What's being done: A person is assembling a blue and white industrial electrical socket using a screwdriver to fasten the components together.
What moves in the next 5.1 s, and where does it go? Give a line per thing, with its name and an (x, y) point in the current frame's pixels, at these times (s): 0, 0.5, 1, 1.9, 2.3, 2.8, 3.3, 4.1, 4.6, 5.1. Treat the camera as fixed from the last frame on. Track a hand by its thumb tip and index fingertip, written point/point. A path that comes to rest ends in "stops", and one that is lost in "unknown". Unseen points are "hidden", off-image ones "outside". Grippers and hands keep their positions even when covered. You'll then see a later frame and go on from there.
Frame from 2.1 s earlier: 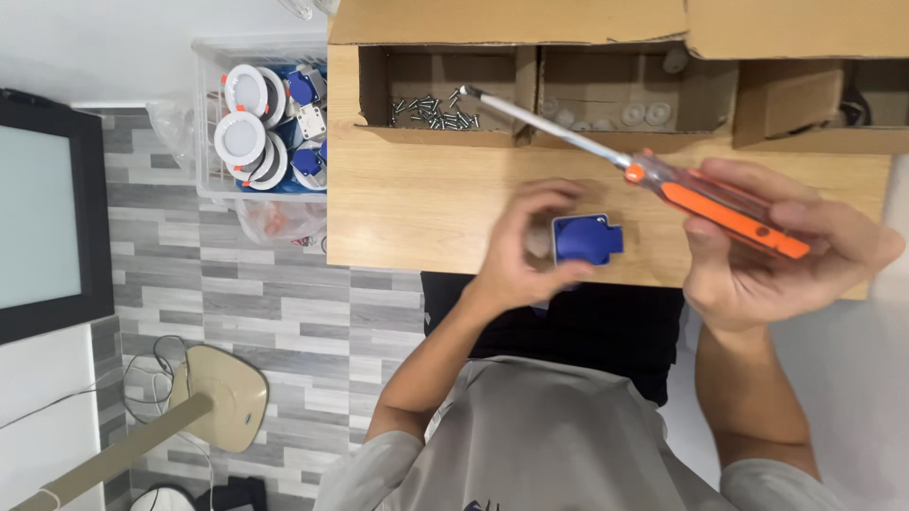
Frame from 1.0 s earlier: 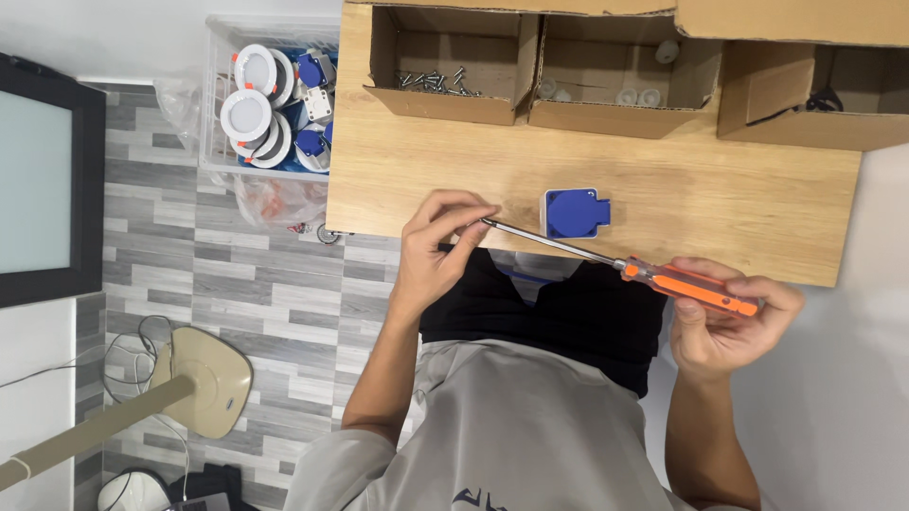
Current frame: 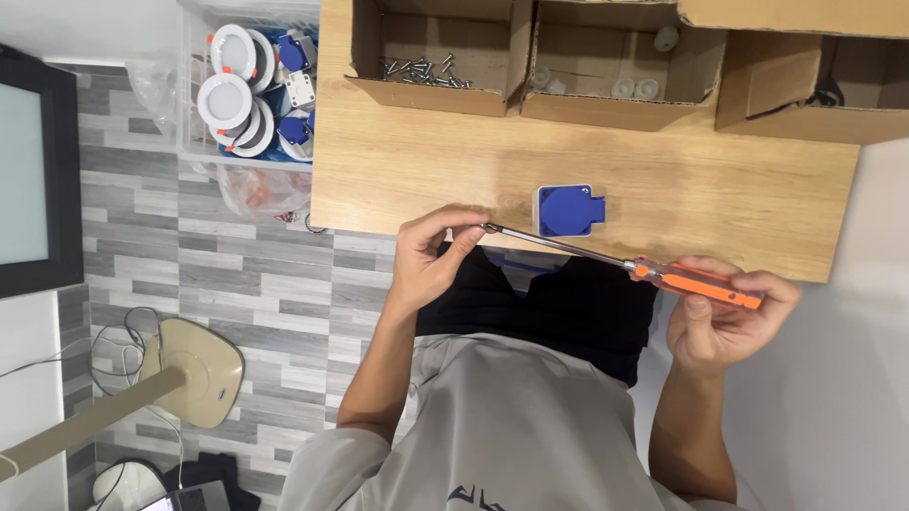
orange-handled screwdriver: (645, 271) (666, 285) (731, 306) (729, 229) (712, 221) (712, 220) (706, 235) (690, 238) (701, 223) (702, 220)
small silver screw: (486, 226) (509, 258) (602, 300) (617, 235) (610, 230) (609, 229) (615, 230) stops
left hand: (483, 237)/(490, 228) (508, 268)/(513, 262) (589, 334)/(598, 299) (592, 224)/(613, 203) (593, 250)/(610, 204) (592, 245)/(609, 202) (591, 245)/(608, 200) (593, 245)/(608, 201) (593, 245)/(609, 199) (584, 245)/(608, 199)
right hand: (696, 302)/(746, 291) (721, 321)/(763, 305) (811, 339)/(895, 280) (779, 253)/(878, 176) (746, 241)/(831, 149) (674, 245)/(784, 153) (727, 267)/(762, 200) (648, 258)/(721, 203) (691, 261)/(758, 164) (625, 250)/(771, 154)

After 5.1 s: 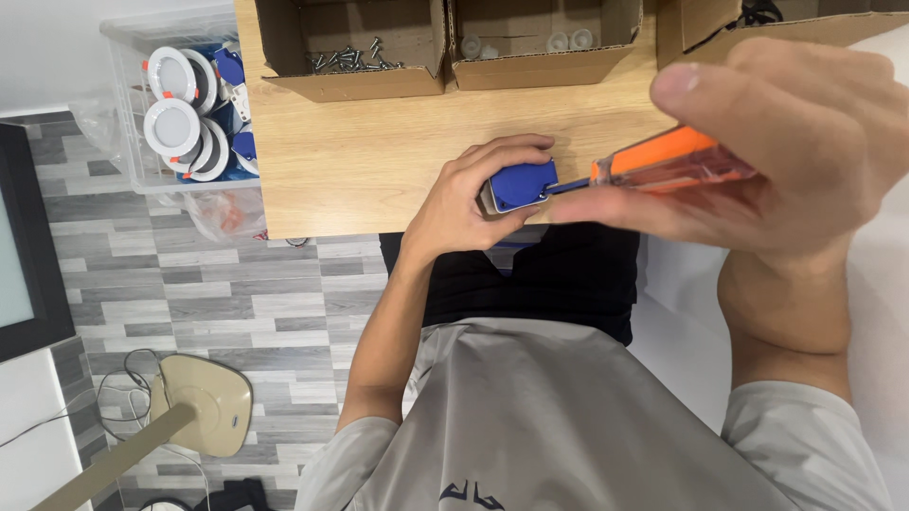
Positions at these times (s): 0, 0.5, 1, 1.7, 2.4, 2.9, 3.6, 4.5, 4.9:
orange-handled screwdriver: (625, 169) (631, 185) (631, 186) (628, 205) (613, 213) (619, 195) (613, 217) (613, 198) (605, 201)
right hand: (556, 214)/(679, 88) (640, 228)/(690, 113) (553, 231)/(698, 160) (638, 249)/(664, 172) (691, 210)/(631, 217) (598, 222)/(644, 150) (657, 238)/(611, 209) (658, 221)/(620, 155) (593, 246)/(612, 177)

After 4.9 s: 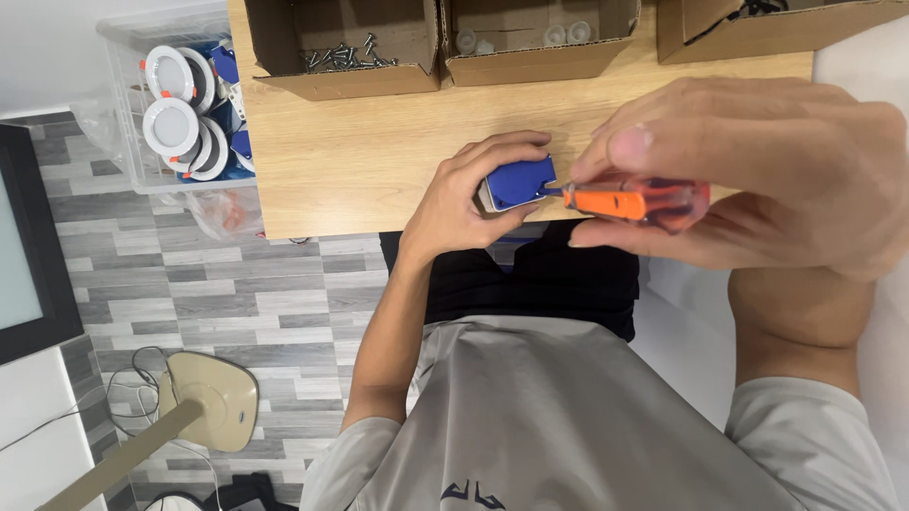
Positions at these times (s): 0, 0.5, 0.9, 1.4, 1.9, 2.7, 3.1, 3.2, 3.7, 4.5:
orange-handled screwdriver: (599, 200) (593, 208) (597, 219) (587, 198) (598, 216) (595, 208) (599, 208) (600, 221) (592, 225) (597, 209)
right hand: (588, 246)/(606, 176) (642, 230)/(612, 209) (602, 252)/(622, 211) (569, 238)/(597, 202) (629, 218)/(607, 228) (565, 252)/(617, 185) (645, 221)/(609, 179) (656, 220)/(597, 196) (599, 235)/(609, 208) (579, 254)/(629, 177)

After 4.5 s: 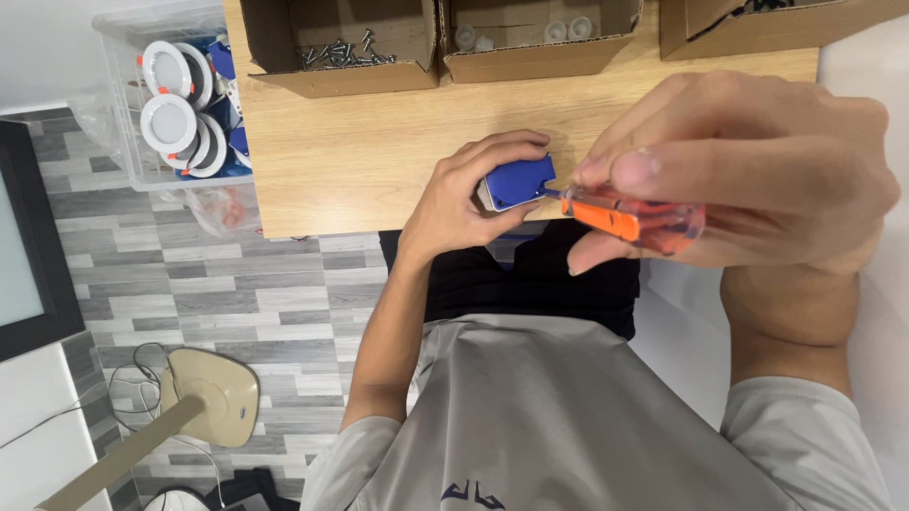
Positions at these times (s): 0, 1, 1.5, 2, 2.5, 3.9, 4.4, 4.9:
orange-handled screwdriver: (596, 209) (599, 179) (596, 165) (592, 163) (592, 164) outside stops
left hand: (544, 211)/(546, 160) (544, 203)/(541, 153) (545, 195)/(537, 145) (539, 189)/(531, 144) (541, 191)/(528, 142) stops
right hand: (578, 254)/(629, 176) (556, 232)/(648, 123) (540, 199)/(685, 174) (528, 187)/(682, 177) (552, 192)/(674, 110) (468, 28)/outside (463, 29)/outside (463, 25)/outside

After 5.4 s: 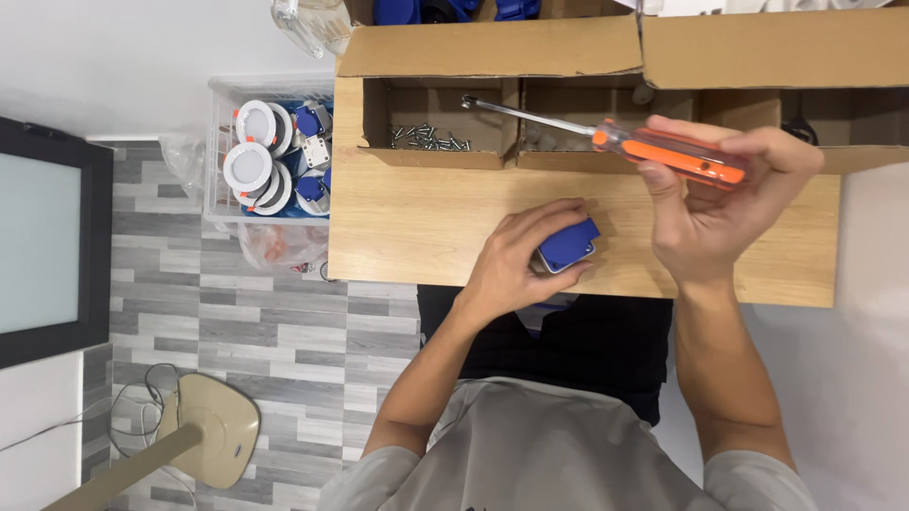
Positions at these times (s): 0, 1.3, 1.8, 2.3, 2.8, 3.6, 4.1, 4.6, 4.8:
orange-handled screwdriver: (611, 138) (666, 292) (661, 309) (655, 310) (651, 324) (632, 325) (696, 359) (739, 308) (758, 284)
small silver screw: (467, 102) (502, 257) (501, 278) (497, 280) (502, 284) (507, 283) (529, 301) (570, 285) (587, 278)
left hand: (595, 275)/(587, 226) (505, 280)/(490, 249) (513, 286)/(506, 275) (506, 285)/(503, 278) (503, 287)/(505, 280) (505, 281)/(509, 279) (540, 314)/(533, 296) (540, 289)/(600, 270) (536, 287)/(594, 259)
right hand: (654, 161)/(736, 153) (717, 321)/(772, 308) (708, 333)/(759, 320) (701, 335)/(754, 323) (692, 356)/(763, 345) (667, 349)/(724, 358) (740, 433)/(689, 383) unknown

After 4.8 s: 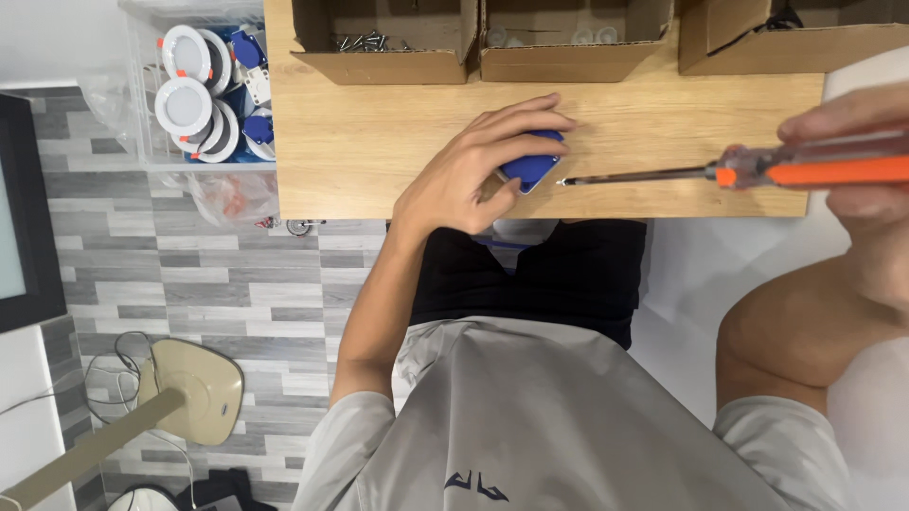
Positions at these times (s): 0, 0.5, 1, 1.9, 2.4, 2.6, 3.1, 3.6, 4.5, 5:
orange-handled screwdriver: (746, 169) (714, 126) (686, 118) (680, 109) (663, 122) (661, 121) (674, 120) (660, 137) (662, 139) (660, 148)
small silver screw: (561, 182) (562, 167) (575, 166) stops
left hand: (506, 198)/(568, 161) (531, 202)/(527, 146) (548, 202)/(536, 146) stops
right hand: (851, 179)/(794, 117) (782, 127)/(792, 75) (707, 131)/(796, 13) (735, 106)/(714, 20) (670, 151)/(747, 17) (643, 150)/(754, 26) (713, 135)/(743, 23) (650, 173)/(734, 47) (689, 159)/(709, 66) (634, 195)/(692, 108)

